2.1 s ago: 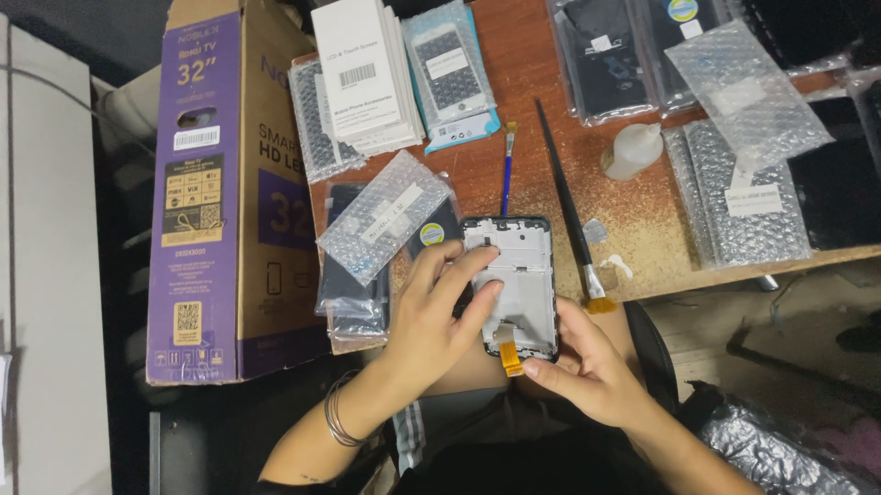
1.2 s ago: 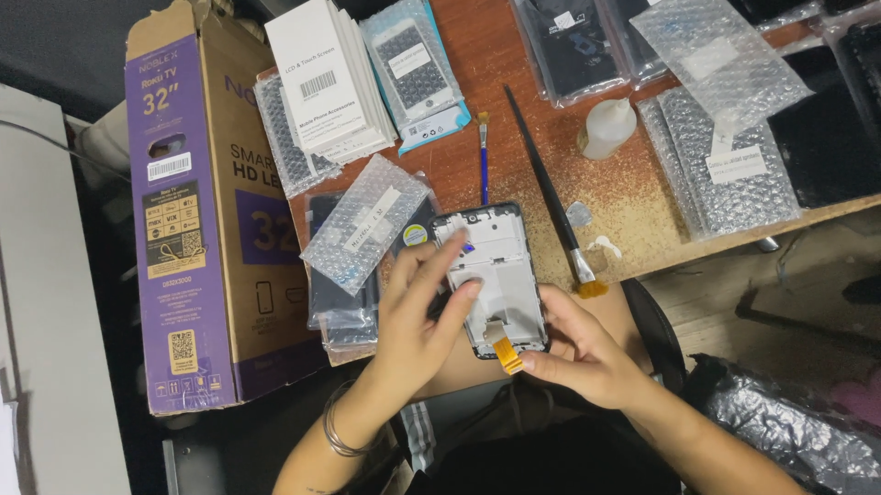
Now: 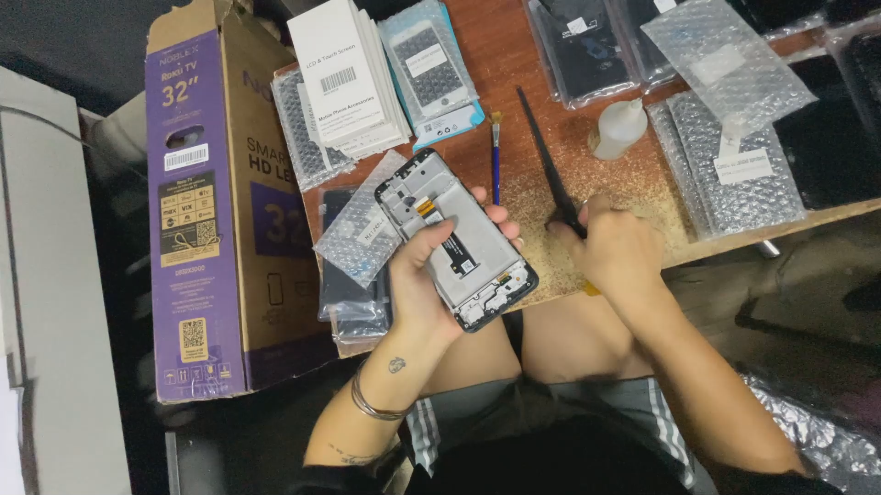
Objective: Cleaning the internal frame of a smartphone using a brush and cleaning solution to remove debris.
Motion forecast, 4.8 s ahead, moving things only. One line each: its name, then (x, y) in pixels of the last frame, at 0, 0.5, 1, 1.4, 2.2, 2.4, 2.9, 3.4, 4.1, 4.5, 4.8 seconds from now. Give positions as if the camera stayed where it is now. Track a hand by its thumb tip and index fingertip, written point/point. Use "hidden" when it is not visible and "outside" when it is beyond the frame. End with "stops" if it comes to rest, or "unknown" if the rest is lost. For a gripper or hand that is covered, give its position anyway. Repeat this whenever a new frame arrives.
smartphone frame with flex cable: (456, 242) (458, 250) (470, 248) (460, 256) (425, 279) (426, 281) (414, 289) (407, 286) (415, 280) (424, 279) (439, 277)
small metal pry pick: (591, 210) (591, 210) (591, 210) (596, 207) (536, 310) (531, 322) (525, 329) (521, 330) (525, 317) (548, 273) (539, 317)
left hand: (452, 227)/(483, 190) (450, 233)/(473, 195) (460, 238)/(483, 198) (447, 246)/(467, 203) (411, 278)/(413, 226) (412, 281)/(414, 229) (404, 297)/(402, 238) (395, 292)/(401, 234) (401, 283)/(410, 227) (406, 276)/(417, 223) (417, 266)/(432, 220)
right hand: (556, 229)/(591, 226) (636, 188)/(646, 183) (591, 215)/(586, 198) (598, 217)/(598, 202) (550, 311)/(545, 300) (542, 321)/(549, 316) (533, 328)/(541, 325) (529, 325)/(538, 325) (528, 325)/(536, 322) (550, 297)/(566, 281) (549, 333)/(567, 306)

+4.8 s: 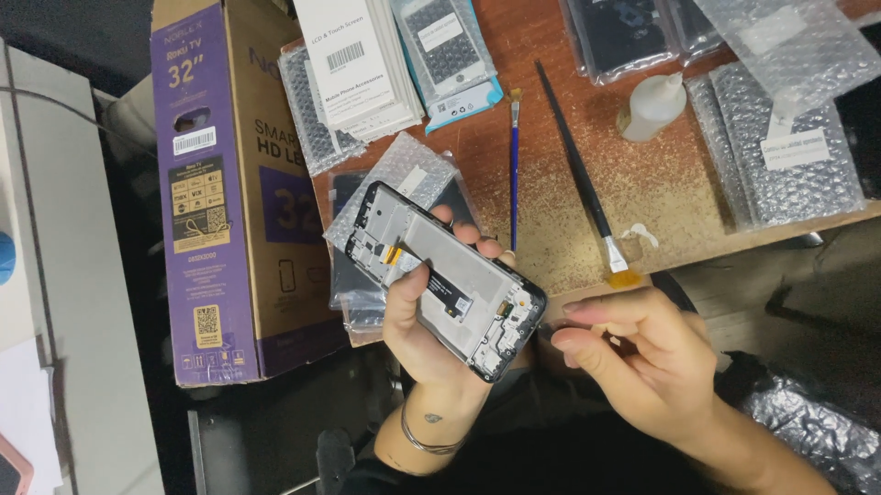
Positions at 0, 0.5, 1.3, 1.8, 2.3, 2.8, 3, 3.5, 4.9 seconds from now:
smartphone frame with flex cable: (446, 282) (455, 281) (461, 307) (448, 289) (434, 283) (395, 309) (394, 306) (386, 303) (407, 263)
small metal pry pick: (553, 327) (548, 336) (588, 355) (551, 340) (573, 310) (550, 313) (532, 331) (505, 350) (594, 187)
left hand: (421, 271)/(439, 220) (432, 270)/(451, 214) (427, 290)/(462, 239) (422, 277)/(444, 227) (412, 279)/(436, 222) (389, 322)/(403, 253) (381, 321)/(398, 251) (372, 316)/(389, 249) (369, 280)/(427, 221)
right hand: (564, 341)/(584, 313) (564, 341)/(577, 320) (597, 371)/(613, 339) (554, 350)/(576, 327) (580, 321)/(601, 298) (552, 333)/(571, 298) (540, 345)/(550, 316) (513, 361)/(522, 333) (597, 199)/(598, 180)

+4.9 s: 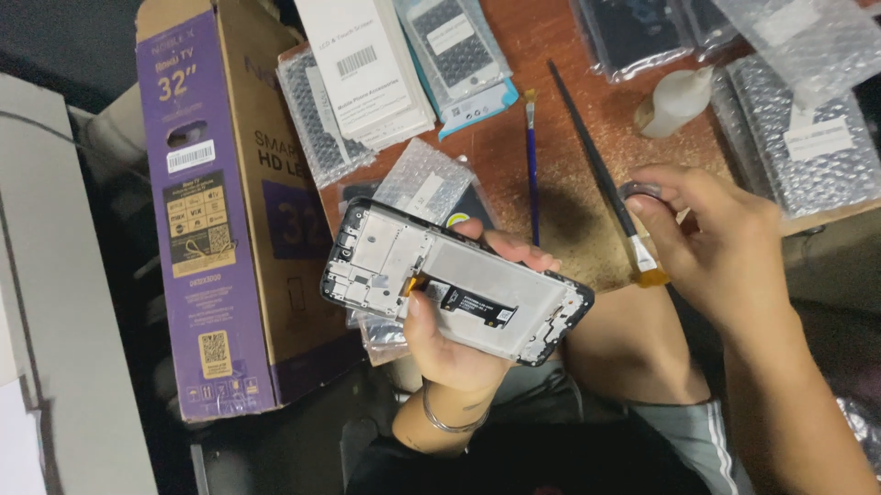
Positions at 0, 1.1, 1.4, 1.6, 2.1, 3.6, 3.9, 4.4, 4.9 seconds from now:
smartphone frame with flex cable: (457, 282) (480, 249) (473, 253) (462, 255) (459, 275) (527, 263) (531, 278) (531, 286) (511, 282)
large black brush with yellow bristles: (600, 175) (830, 288) (796, 293) (762, 349) (803, 293) (589, 177) stops
small metal pry pick: (637, 191) (673, 169) (673, 169) (673, 169) (673, 169) (673, 169) (673, 169) (663, 175) (659, 171)
left hand: (418, 303)/(475, 235) (450, 225)/(477, 189) (440, 236)/(463, 197) (431, 240)/(454, 199) (424, 260)/(444, 215) (594, 321)/(556, 207) (593, 309)/(574, 229) (549, 302)/(581, 230) (476, 308)/(562, 233)
right hand: (638, 204)/(639, 184) (718, 270)/(730, 273) (679, 289)/(679, 294) (637, 348)/(633, 348) (676, 290)/(673, 282) (654, 181)/(672, 164) (653, 183)/(663, 170) (658, 188)/(659, 168) (641, 180)/(651, 157)

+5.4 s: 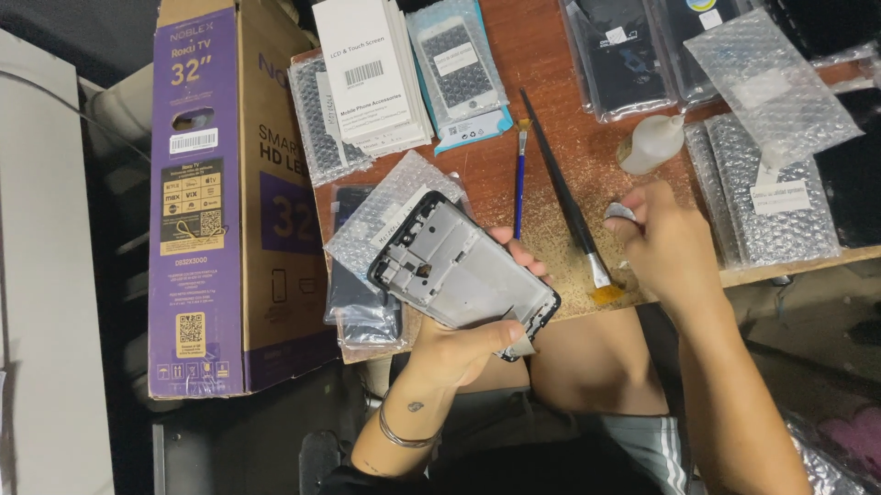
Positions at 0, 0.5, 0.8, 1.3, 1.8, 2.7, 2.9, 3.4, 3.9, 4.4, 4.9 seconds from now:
smartphone frame with flex cable: (464, 275) (488, 299) (484, 298) (483, 320) (484, 333) (490, 350) (490, 338) (446, 355) (456, 405) (480, 381) (436, 340)
large black brush with yellow bristles: (563, 197) (563, 197) (563, 197) (563, 197) (563, 197) (563, 197) (563, 197) (563, 197) (563, 197) (707, 378) (723, 338)
small metal pry pick: (619, 212) (521, 327) (531, 320) (547, 311) (550, 301) (545, 293) (521, 324) (591, 259) (633, 219) stops
left hand: (521, 328)/(508, 235) (551, 342)/(536, 262) (545, 343)/(527, 261) (543, 325)/(520, 260) (554, 329)/(523, 268) (521, 318)/(512, 271) (544, 316)/(514, 269) (507, 385)/(459, 306) (470, 402)/(480, 360) (515, 357)/(508, 327) (510, 352)/(475, 292)
right hand: (615, 224)/(632, 209) (533, 327)/(540, 311) (540, 317)/(544, 308) (543, 314)/(547, 307) (531, 310)/(555, 311) (530, 297)/(550, 305) (520, 317)/(536, 320) (626, 226)/(632, 215) (563, 250)/(612, 242) (586, 336)/(612, 325) (570, 331)/(572, 339)

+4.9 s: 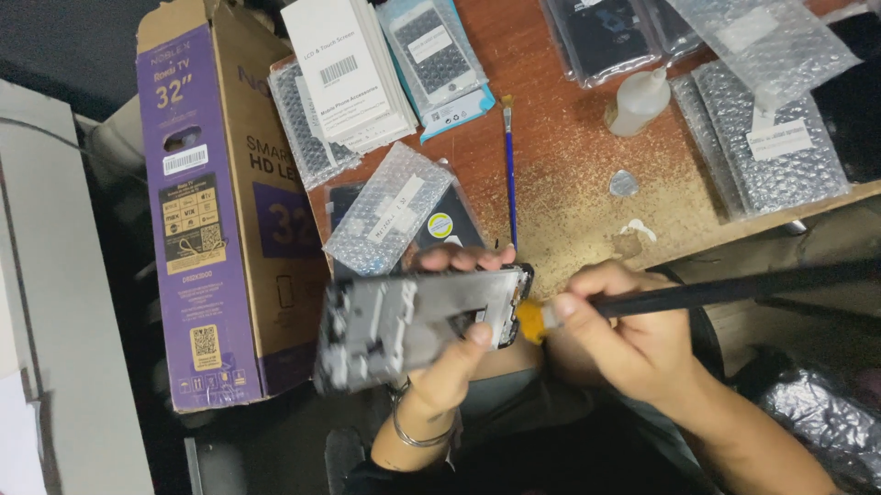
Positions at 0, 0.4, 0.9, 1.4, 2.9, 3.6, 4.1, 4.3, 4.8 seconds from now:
smartphone frame with flex cable: (424, 325) (428, 293) (431, 284) (429, 291) (497, 290) (514, 299) (519, 333) (530, 334) (503, 333)
large black brush with yellow bristles: (716, 292) (686, 334) (663, 318) (687, 340) (701, 362) (747, 330) (857, 281) (880, 250) (876, 221)
left hand: (500, 329)/(459, 273) (469, 309)/(446, 238) (436, 312)/(457, 231) (430, 321)/(449, 239) (453, 348)/(524, 245) (479, 368)/(531, 259) (496, 412)/(531, 269) (504, 417)/(537, 271) (451, 390)/(541, 290)
right hand: (563, 303)/(568, 312) (544, 318)/(544, 301) (536, 338)/(536, 337) (566, 321)/(558, 312) (574, 303)/(575, 290) (597, 288)/(593, 276) (652, 258)/(644, 271) (624, 246)/(627, 264) (655, 188)/(654, 238)

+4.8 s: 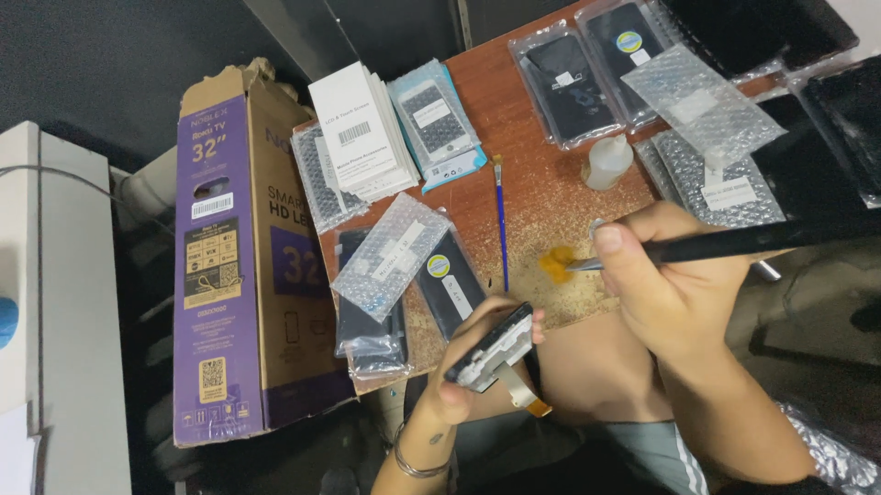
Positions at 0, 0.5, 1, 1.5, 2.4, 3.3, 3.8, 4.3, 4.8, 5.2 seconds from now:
smartphone frame with flex cable: (491, 349) (487, 349) (478, 334) (472, 342) (453, 315) (414, 294) (400, 301) (401, 295) (449, 295) (460, 294)
large black brush with yellow bristles: (757, 241) (747, 251) (731, 254) (700, 293) (694, 326) (679, 384) (629, 424) (651, 356) (642, 362) (633, 398)
left hand: (445, 395)/(525, 314) (416, 360)/(544, 330) (419, 310)/(465, 270) (410, 313)/(462, 274) (386, 292)/(434, 260) (343, 299)/(427, 262) (322, 316)/(392, 251) (335, 333)/(392, 252) (415, 342)/(437, 258) (428, 318)/(457, 267)
right hand: (603, 221)/(608, 261) (610, 247)/(591, 273) (567, 282)/(559, 305) (538, 277)/(528, 299) (546, 350)/(548, 383) (554, 373)/(540, 383) (502, 389)/(487, 381) (518, 351)/(503, 352) (506, 323)/(497, 339) (498, 340)/(486, 329)

